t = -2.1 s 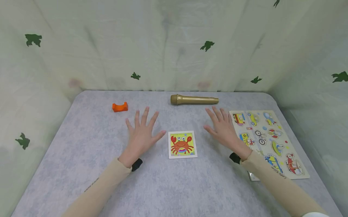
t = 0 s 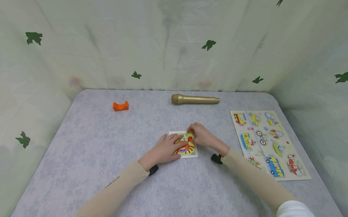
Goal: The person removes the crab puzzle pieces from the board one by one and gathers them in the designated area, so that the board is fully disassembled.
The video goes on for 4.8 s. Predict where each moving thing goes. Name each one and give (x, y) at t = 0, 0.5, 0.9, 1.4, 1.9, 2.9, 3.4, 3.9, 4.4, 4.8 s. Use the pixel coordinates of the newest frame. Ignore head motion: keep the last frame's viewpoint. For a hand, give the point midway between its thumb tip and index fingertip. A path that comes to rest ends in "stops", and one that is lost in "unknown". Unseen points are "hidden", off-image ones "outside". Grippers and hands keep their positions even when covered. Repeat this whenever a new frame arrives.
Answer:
yellow puzzle piece with red claw: (190, 137) (190, 137) (190, 136) (191, 135) (195, 131) (222, 131) stops
right hand: (185, 137) (185, 137) (185, 137) (184, 136) (189, 129) (217, 129) (216, 126) (189, 130) (180, 135) (178, 137)

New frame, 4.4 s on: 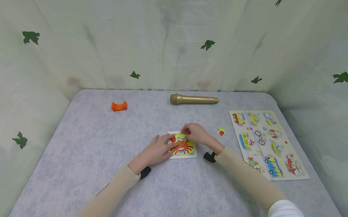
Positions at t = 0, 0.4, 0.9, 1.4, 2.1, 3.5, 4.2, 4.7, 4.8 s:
yellow puzzle piece with crab eyes: (181, 137) (181, 137) (181, 136) (181, 136) (182, 135) (207, 128) stops
right hand: (179, 135) (177, 137) (178, 137) (177, 137) (179, 136) (205, 127) (197, 125) (186, 129) (186, 128)

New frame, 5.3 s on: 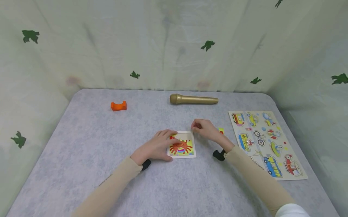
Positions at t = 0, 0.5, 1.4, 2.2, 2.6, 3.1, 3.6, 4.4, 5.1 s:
yellow puzzle piece with red claw: (172, 137) (172, 137) (172, 137) (172, 137) (172, 137) (165, 139) (165, 138) (167, 136) (194, 127)
left hand: (172, 151) (168, 151) (158, 153) unknown
right hand: (187, 129) (187, 130) (171, 135) (165, 135) (163, 136) (164, 134) (164, 136) (165, 134) (190, 124)

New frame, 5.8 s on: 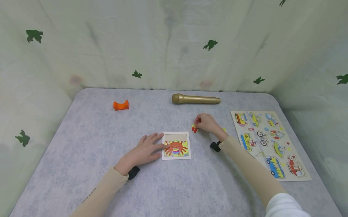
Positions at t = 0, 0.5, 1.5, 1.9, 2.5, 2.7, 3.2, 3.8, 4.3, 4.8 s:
orange and yellow crab side puzzle piece: (184, 145) (184, 145) (184, 144) (184, 144) (185, 143) (190, 141) (215, 140) (224, 143) stops
left hand: (159, 151) (160, 149) (173, 158) (173, 158) (172, 158) (173, 158) (173, 158) (171, 155) (170, 156) (164, 157)
right hand: (191, 125) (190, 124) (180, 145) (180, 145) (180, 141) (186, 137) (210, 136) (219, 140) (217, 137) (189, 139)

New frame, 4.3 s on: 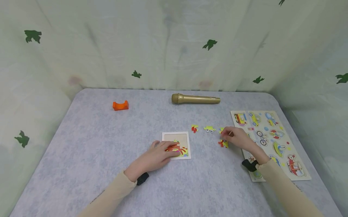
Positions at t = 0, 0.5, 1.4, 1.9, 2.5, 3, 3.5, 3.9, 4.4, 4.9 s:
orange crab body puzzle piece: (176, 146) (176, 146) (176, 145) (176, 143) (181, 142) (207, 140) (211, 142) stops
left hand: (170, 156) (164, 157) (164, 157) (164, 157) (165, 157) (165, 157) (165, 158) (165, 158) (160, 157) (158, 157)
right hand: (217, 137) (189, 139) (173, 145) (173, 144) (176, 138) (202, 135) (206, 137) (206, 136) (195, 137) (168, 144)

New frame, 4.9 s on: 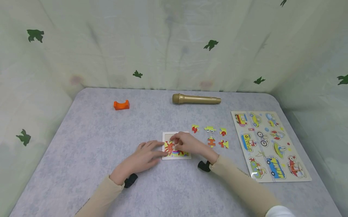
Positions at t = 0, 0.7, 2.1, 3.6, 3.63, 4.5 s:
orange and yellow crab side puzzle piece: (169, 145) (169, 145) (197, 138) stops
corner puzzle piece with crab legs: (185, 154) (185, 154) (185, 154) (185, 151) (185, 151) (189, 147)
left hand: (159, 157) (159, 157) (158, 157) (170, 160) stops
right hand: (168, 144) (166, 143) (193, 136) (180, 150) (180, 150) (186, 146)

